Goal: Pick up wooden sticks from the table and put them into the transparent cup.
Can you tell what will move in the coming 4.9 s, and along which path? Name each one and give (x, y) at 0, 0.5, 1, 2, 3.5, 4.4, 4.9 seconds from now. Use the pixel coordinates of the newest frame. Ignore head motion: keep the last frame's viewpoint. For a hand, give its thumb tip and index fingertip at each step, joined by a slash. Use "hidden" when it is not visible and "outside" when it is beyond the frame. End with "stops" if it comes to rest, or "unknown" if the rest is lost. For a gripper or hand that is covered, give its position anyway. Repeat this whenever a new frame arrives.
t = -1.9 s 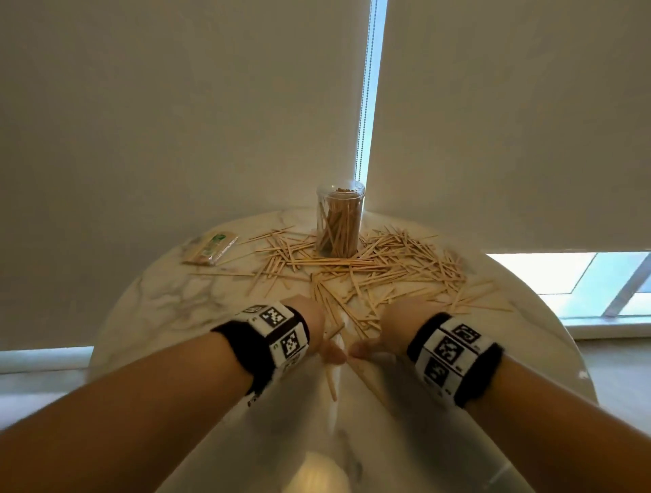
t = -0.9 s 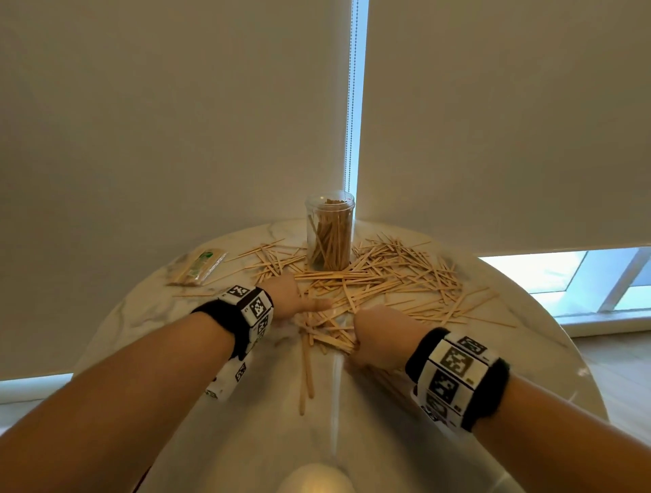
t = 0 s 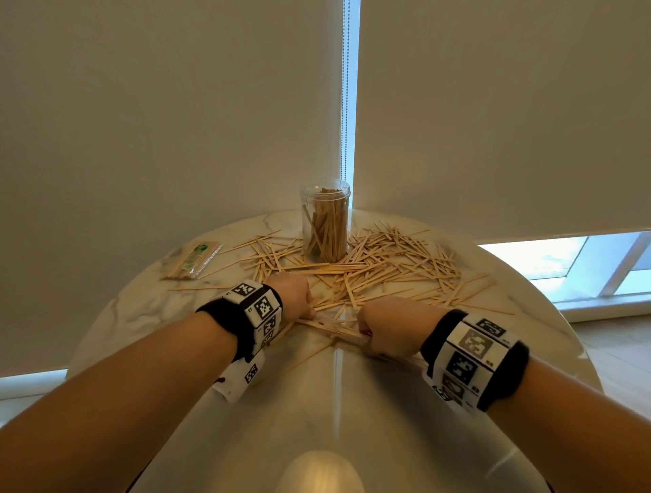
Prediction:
bundle of wooden sticks: (334, 329) (335, 326) (362, 286) (304, 246) (323, 223) (275, 218) (276, 218)
left hand: (317, 311)/(306, 305) (299, 294)/(297, 293) (304, 247)/(304, 264) (309, 228)/(319, 239) (341, 232)/(355, 227) (274, 185)/(287, 210) (280, 195)/(292, 221)
right hand: (365, 339)/(370, 335) (370, 340)/(372, 339) (378, 301)/(371, 308) (306, 275)/(307, 261) (318, 167)/(321, 144) (308, 299)/(304, 309) (290, 286)/(294, 293)

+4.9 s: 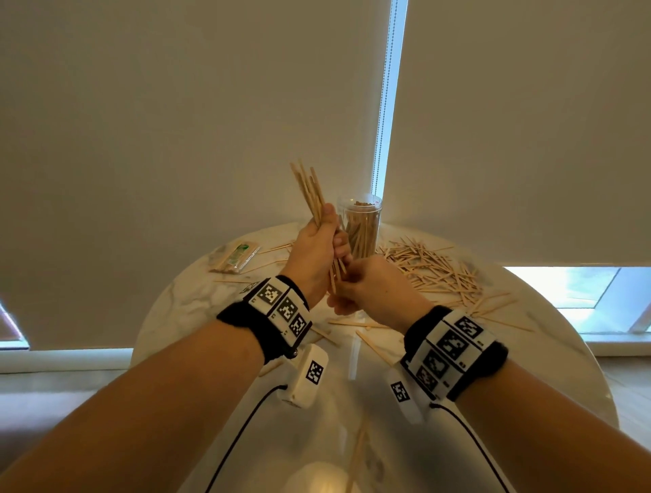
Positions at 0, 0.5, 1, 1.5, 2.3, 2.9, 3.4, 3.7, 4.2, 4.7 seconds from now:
bundle of wooden sticks: (323, 224) (290, 283) (311, 310) (323, 320) (367, 304) (345, 284) (349, 243) (346, 240) (358, 266) (354, 289)
left hand: (328, 205)/(338, 227) (298, 302)/(285, 309) (314, 343)/(305, 329) (311, 334)/(301, 332) (359, 316)/(358, 315) (341, 299)/(337, 303) (358, 242)/(373, 244) (352, 240)/(353, 249) (377, 275)/(362, 294) (368, 305)/(362, 290)
right hand: (331, 283)/(333, 290) (393, 363)/(402, 364) (372, 425)/(351, 417) (396, 379)/(392, 373) (415, 332)/(408, 326) (410, 328)/(404, 325) (364, 244)/(363, 249) (356, 251)/(343, 250) (369, 229)/(363, 236) (349, 262)/(372, 292)

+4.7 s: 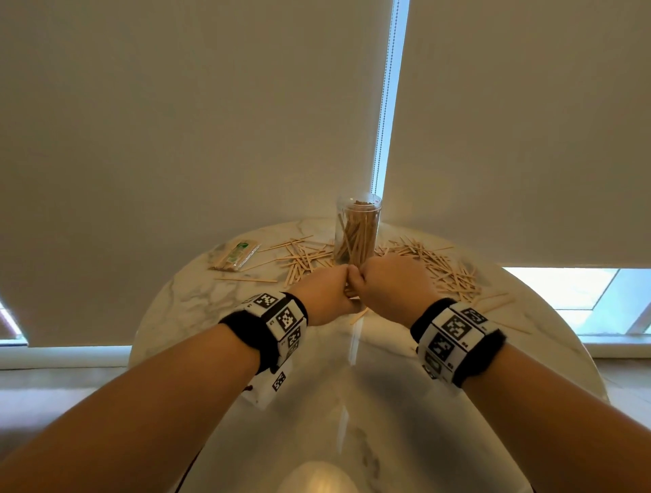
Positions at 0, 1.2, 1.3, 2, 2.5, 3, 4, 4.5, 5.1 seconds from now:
bundle of wooden sticks: (353, 287) (362, 261) (367, 268) (388, 191) (359, 213) (359, 216) hidden hidden hidden
bundle of wooden sticks: hidden hidden hidden (355, 271) (355, 271) (355, 271) (355, 273) (361, 264) (374, 238)
left hand: (367, 303)/(361, 288) (361, 222)/(360, 243) (373, 243)/(356, 260) (365, 210)/(331, 206) (363, 224)/(342, 188) (357, 229)/(341, 193) (337, 279)/(337, 271) (326, 268)/(335, 267) (303, 256)/(305, 254)
right hand: (349, 260)/(371, 290) (382, 241)/(391, 277) (375, 241)/(383, 279) (413, 166)/(420, 191) (351, 200)/(358, 199) (349, 205)/(351, 204) (379, 283)/(369, 272) (379, 276)/(374, 277) (379, 252)/(380, 252)

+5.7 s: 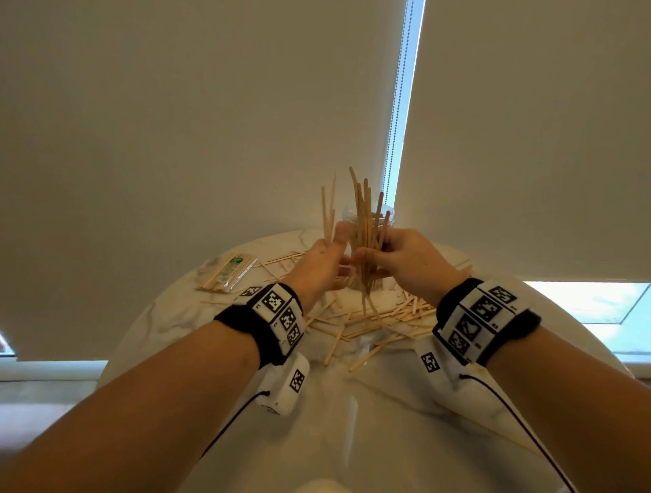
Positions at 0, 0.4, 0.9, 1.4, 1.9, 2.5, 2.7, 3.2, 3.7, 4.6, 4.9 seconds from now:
bundle of wooden sticks: (366, 239) (344, 235) (323, 227) (288, 220) (305, 212) (374, 235) (377, 254) (363, 270) (357, 248) (361, 245) (391, 200)
left hand: (349, 219)/(354, 247) (359, 232)/(357, 247) (329, 215)/(337, 229) (284, 202)/(299, 210) (313, 209)/(324, 222) (388, 252)/(371, 274) (396, 269)/(370, 288) (390, 296)/(374, 268) (324, 200)/(360, 228) (340, 214)/(352, 237) (378, 223)/(334, 200)
right hand: (359, 249)/(354, 249) (346, 266)/(338, 267) (338, 255)/(356, 255) (330, 279)/(332, 292) (335, 272)/(334, 280) (383, 217)/(372, 213) (393, 215)/(378, 204) (358, 261)/(368, 276) (375, 228)/(376, 254) (387, 232)/(381, 250) (408, 187)/(406, 199)

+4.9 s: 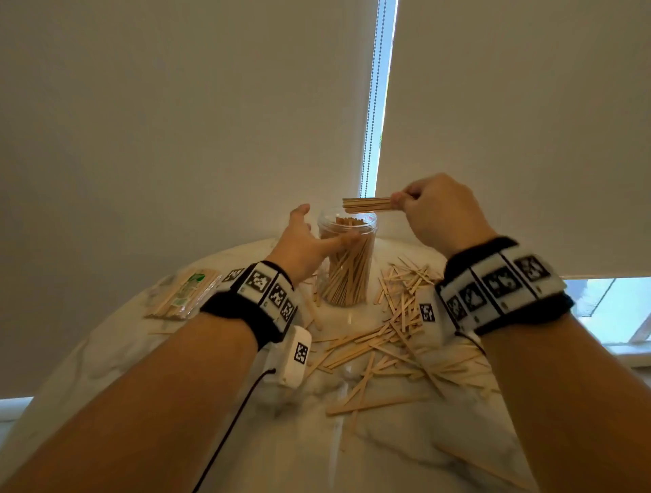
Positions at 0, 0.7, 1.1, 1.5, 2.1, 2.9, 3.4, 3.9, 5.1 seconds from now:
bundle of wooden sticks: (374, 204) (343, 234) hidden hidden hidden hidden hidden hidden hidden
bundle of wooden sticks: hidden hidden hidden hidden (397, 342) (357, 337) (338, 302) (325, 319) (309, 267)
left hand: (360, 231)/(308, 205) (353, 255)/(318, 207) (357, 269)/(314, 245) (391, 386)/(341, 330) (394, 355)/(360, 335) (345, 345)/(331, 337) (353, 293)/(354, 310) (323, 277)/(339, 308) (324, 246)/(331, 278)
right hand: (394, 189)/(391, 202) (336, 223)/(335, 217) (366, 235)/(375, 241) (473, 471)/(464, 452) (474, 332)/(501, 338) (444, 363)/(449, 366) (428, 355)/(431, 363) (341, 344)/(342, 351) (359, 287)/(350, 275)

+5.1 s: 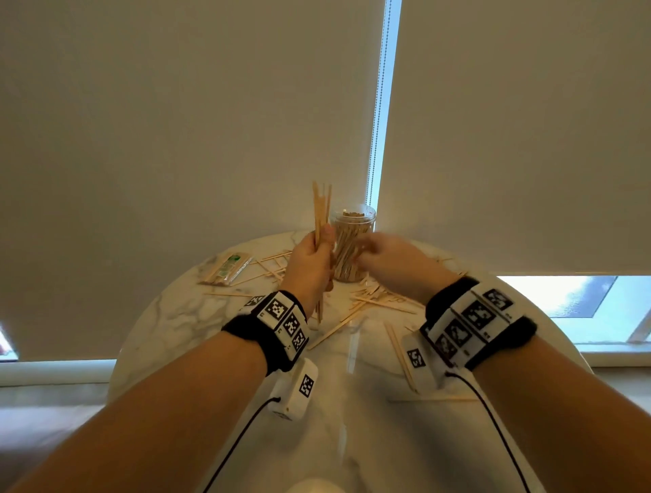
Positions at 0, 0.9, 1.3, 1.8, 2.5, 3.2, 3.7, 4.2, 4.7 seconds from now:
bundle of wooden sticks: (321, 239) (346, 286) (348, 280) (345, 274) (342, 275) (343, 248) (293, 250) (305, 299) (334, 318)
left hand: (331, 225)/(335, 246) (369, 317)/(358, 273) (337, 242)/(325, 249) (347, 239)/(342, 261) (333, 245)/(334, 269) (324, 215)/(322, 240) (306, 251)/(300, 259) (341, 331)/(306, 306) (329, 327)/(323, 320)
right hand: (354, 252)/(349, 246) (343, 291)/(348, 301) (375, 273)/(374, 290) (358, 271)/(361, 277) (351, 273)/(360, 273) (345, 257)/(358, 276) (359, 300)/(391, 317) (379, 349)/(403, 348) (396, 338)/(399, 335)

